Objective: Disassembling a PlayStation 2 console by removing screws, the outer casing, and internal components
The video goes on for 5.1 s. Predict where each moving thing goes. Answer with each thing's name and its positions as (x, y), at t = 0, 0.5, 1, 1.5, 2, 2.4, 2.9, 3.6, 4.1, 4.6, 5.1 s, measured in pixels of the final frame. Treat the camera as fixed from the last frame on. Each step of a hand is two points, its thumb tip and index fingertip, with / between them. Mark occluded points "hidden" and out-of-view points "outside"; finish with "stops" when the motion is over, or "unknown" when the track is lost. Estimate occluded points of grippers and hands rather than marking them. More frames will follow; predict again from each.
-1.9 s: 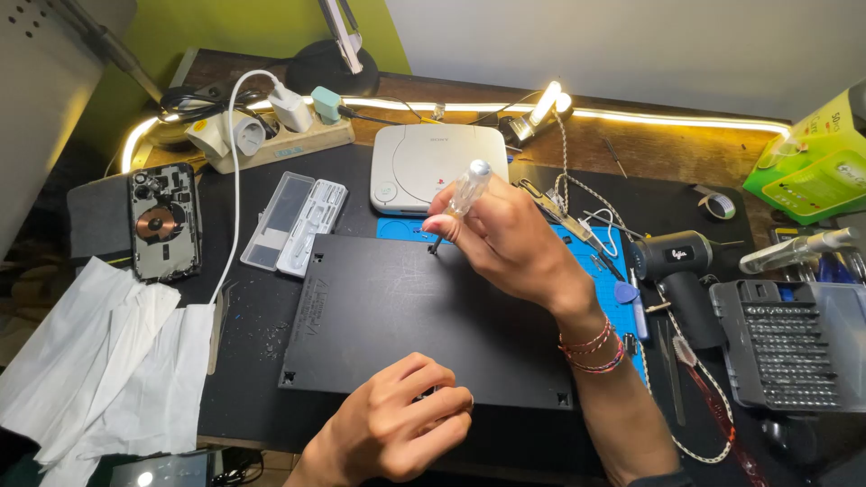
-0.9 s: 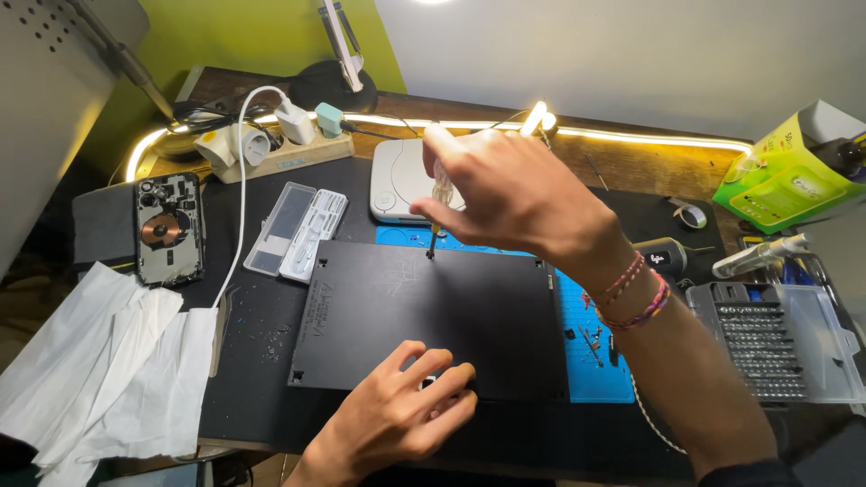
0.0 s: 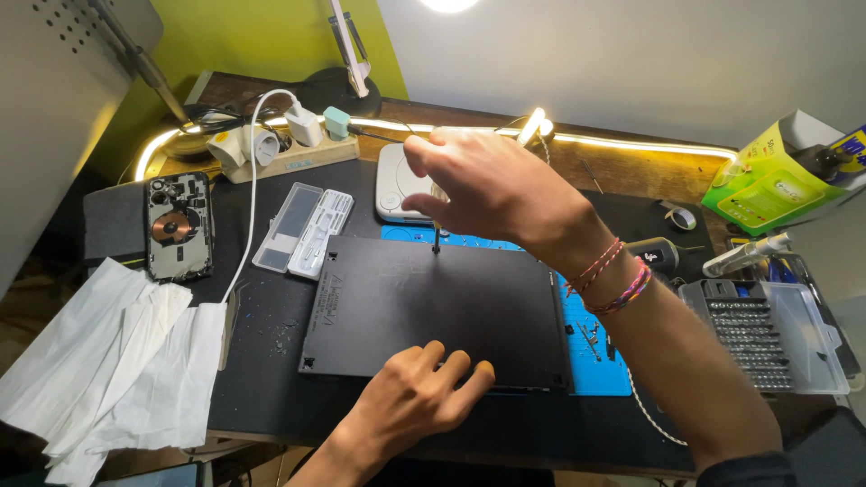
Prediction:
clear-handled screwdriver: (438, 203) (433, 214) (432, 228) (438, 215) (440, 214) (437, 200) (438, 198) (446, 196) (453, 193) (452, 182) (450, 184)
left hand: (456, 359)/(475, 371) (455, 369)/(457, 397) (453, 370)/(456, 399) (452, 369)/(451, 401) (443, 373)/(447, 399) (447, 352)/(451, 367) (445, 358)/(436, 388) (428, 351)/(446, 373) (432, 346)/(447, 370) (431, 354)/(440, 377) (432, 356)/(441, 379)
right hand: (407, 209)/(435, 177) (401, 218)/(424, 179) (401, 204)/(418, 178) (416, 209)/(449, 179) (408, 202)/(451, 180) (417, 224)/(423, 188) (434, 204)/(420, 182) (471, 200)/(431, 188) (462, 198)/(440, 188) (430, 188)/(445, 166) (448, 193)/(434, 167)

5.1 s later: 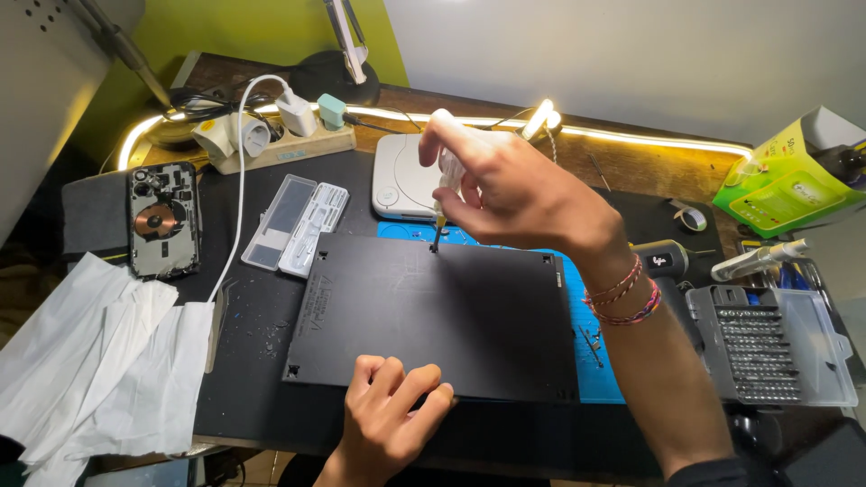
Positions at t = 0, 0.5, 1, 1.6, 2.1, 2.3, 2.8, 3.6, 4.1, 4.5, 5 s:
clear-handled screwdriver: (448, 187) (450, 191) (464, 191) (477, 206) (473, 195) (472, 190) (465, 163) (446, 166) (436, 173) (448, 169) (459, 164)
black PS2 casing cover: (432, 317) (431, 316) (432, 314) (430, 314) (432, 318) (431, 317) (431, 317) (415, 264) (404, 222) (415, 248) (430, 271)
left hand: (426, 373)/(435, 396) (423, 373)/(441, 396) (431, 368)/(436, 395) (423, 366)/(435, 397) (500, 412)/(422, 415) (435, 324)/(410, 301) (430, 234)/(438, 209) (450, 208)/(457, 190) (428, 261)/(435, 204) (412, 279)/(395, 242) (402, 396)/(438, 213)
right hand: (446, 196)/(431, 168) (427, 206)/(440, 166) (453, 194)/(441, 170) (482, 219)/(470, 203) (454, 209)/(466, 166) (466, 205)/(471, 157) (461, 188)/(472, 117) (439, 181)/(438, 146) (434, 185)/(447, 151) (452, 175)/(461, 145) (453, 170)/(456, 137)

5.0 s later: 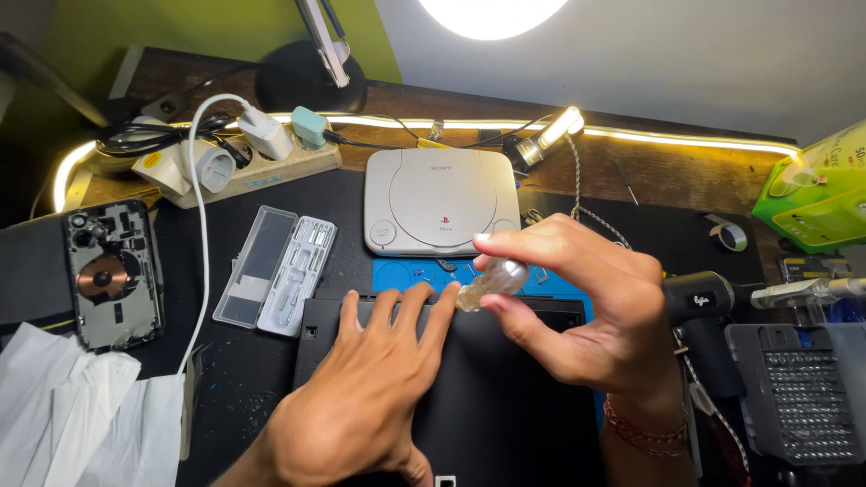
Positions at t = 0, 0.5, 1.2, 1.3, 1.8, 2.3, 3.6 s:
clear-handled screwdriver: (489, 284) (493, 291) (494, 302) (494, 296) (507, 292) (529, 287) (732, 257)
black PS2 casing cover: (447, 399) (488, 446) outside outside outside outside (522, 464)
left hand: outside/(448, 282) outside/(457, 335) outside/(377, 407) outside/(333, 432) outside/(296, 463) (364, 461)/(300, 395) (358, 471)/(286, 383)
right hand: (479, 292)/(483, 242) (524, 341)/(528, 295) (546, 366)/(544, 333) (546, 355)/(540, 316) (581, 350)/(539, 308) (601, 341)/(560, 307) outside

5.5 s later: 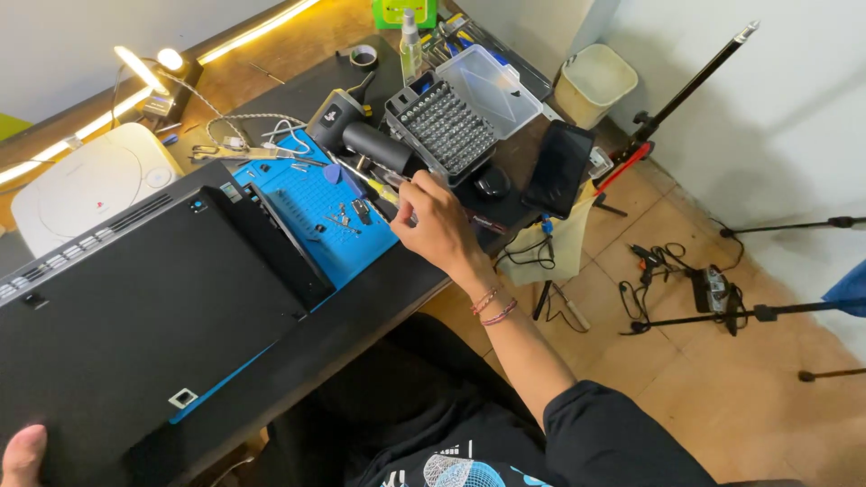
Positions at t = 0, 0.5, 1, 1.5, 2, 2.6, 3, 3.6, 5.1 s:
black PS2 casing cover: hidden (145, 351) (102, 359) (90, 247) (52, 143) (122, 91) (101, 71) (62, 96) outside
PS2 console body with green circuit board: hidden (94, 259) (57, 257) (163, 312) stops
white PS one console: (92, 187) (92, 187) (92, 187) (92, 187) (92, 187) hidden hidden hidden (85, 168)
right hand: (403, 211)/(413, 216) (261, 287)/(262, 222) (244, 249)/(248, 222) (215, 146)/(197, 120) (193, 34)/(225, 43) outside/(268, 34) outside/(260, 35) (184, 14)/(236, 55) outside

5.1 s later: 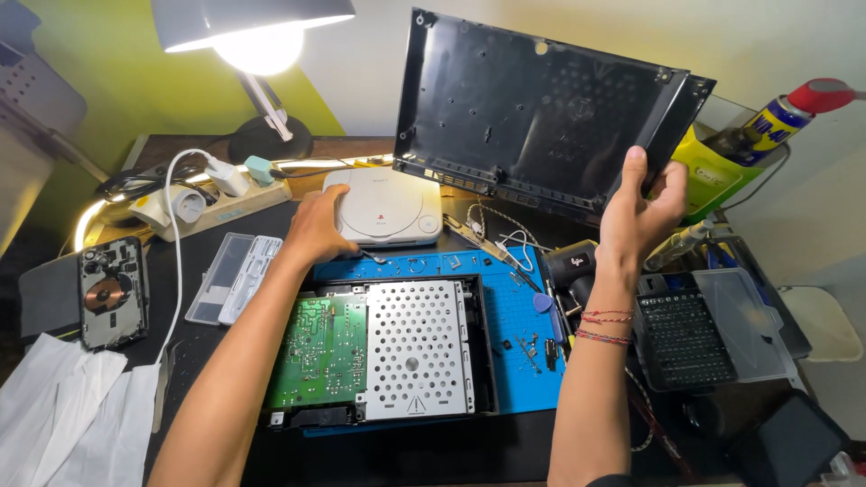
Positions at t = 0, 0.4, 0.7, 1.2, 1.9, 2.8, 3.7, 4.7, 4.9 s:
clear-handled screwdriver: (566, 353) (566, 353) (566, 353) (566, 353) (566, 353) (566, 353) (566, 353) (539, 348) (531, 340)
black PS2 casing cover: (544, 119) (499, 155) (409, 175) (379, 185) (347, 176) (363, 181) (371, 175) (348, 161) (350, 155)
white PS one console: (384, 206) (375, 207) hidden hidden hidden hidden (429, 233) stops
black handheld air blower: (574, 271) (574, 271) (574, 271) (574, 271) (578, 276) (560, 256) (471, 199) (472, 209) (472, 209)
left hand: (356, 252)/(346, 189) (383, 245)/(363, 177) (327, 187)/(321, 178) (298, 185)/(296, 184) (294, 198)/(289, 186) (300, 200)/(292, 183) (302, 194)/(296, 191) (305, 202)/(296, 189) (313, 206)/(297, 195)
right hand: (642, 154)/(643, 174) (592, 158)/(596, 175) (509, 163)/(515, 178) (473, 191)/(484, 180) (572, 257)/(596, 226) (553, 278)/(545, 246) (471, 224)/(468, 184) (530, 360)/(533, 320) (536, 348)/(533, 326)

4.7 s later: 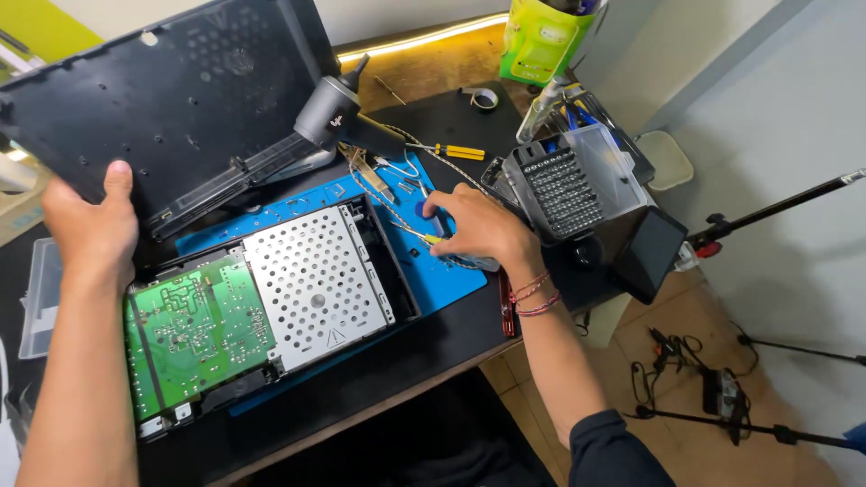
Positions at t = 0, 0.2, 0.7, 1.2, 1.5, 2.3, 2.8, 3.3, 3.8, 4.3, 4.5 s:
clear-handled screwdriver: (444, 246) (433, 240) (434, 225) (442, 212) (449, 197) (463, 122) (496, 143) stops
black PS2 casing cover: (176, 115) (175, 107) (182, 113) (165, 112) (155, 116) (178, 110) stops
blue-handled screwdriver: (444, 221) (439, 222) (436, 214) (449, 204) (455, 188) (471, 120) (488, 133) stops
red translucent toothbrush: (507, 304) (507, 304) (507, 304) (507, 304) (507, 304) (507, 304) (507, 304) (507, 304) (536, 256) (504, 134) (480, 143)
left hand: (120, 168)/(99, 156) (131, 170)/(103, 162) (119, 165)/outside (93, 207)/outside (134, 177)/outside (403, 221)/(416, 209) (444, 231)/(457, 222) (458, 241)/(470, 228) (485, 277)/(477, 274) (477, 257)/(476, 248) (462, 221)/(460, 209)
right hand: (434, 257)/(427, 220) (435, 243)/(428, 225) (433, 233)/(431, 222) (438, 219)/(438, 211) (446, 201)/(444, 191) (467, 161)/(467, 139) (479, 172)/(474, 178) (495, 206)/(502, 198) (531, 253)/(532, 241) (484, 170)/(485, 176) (484, 185)/(502, 220)

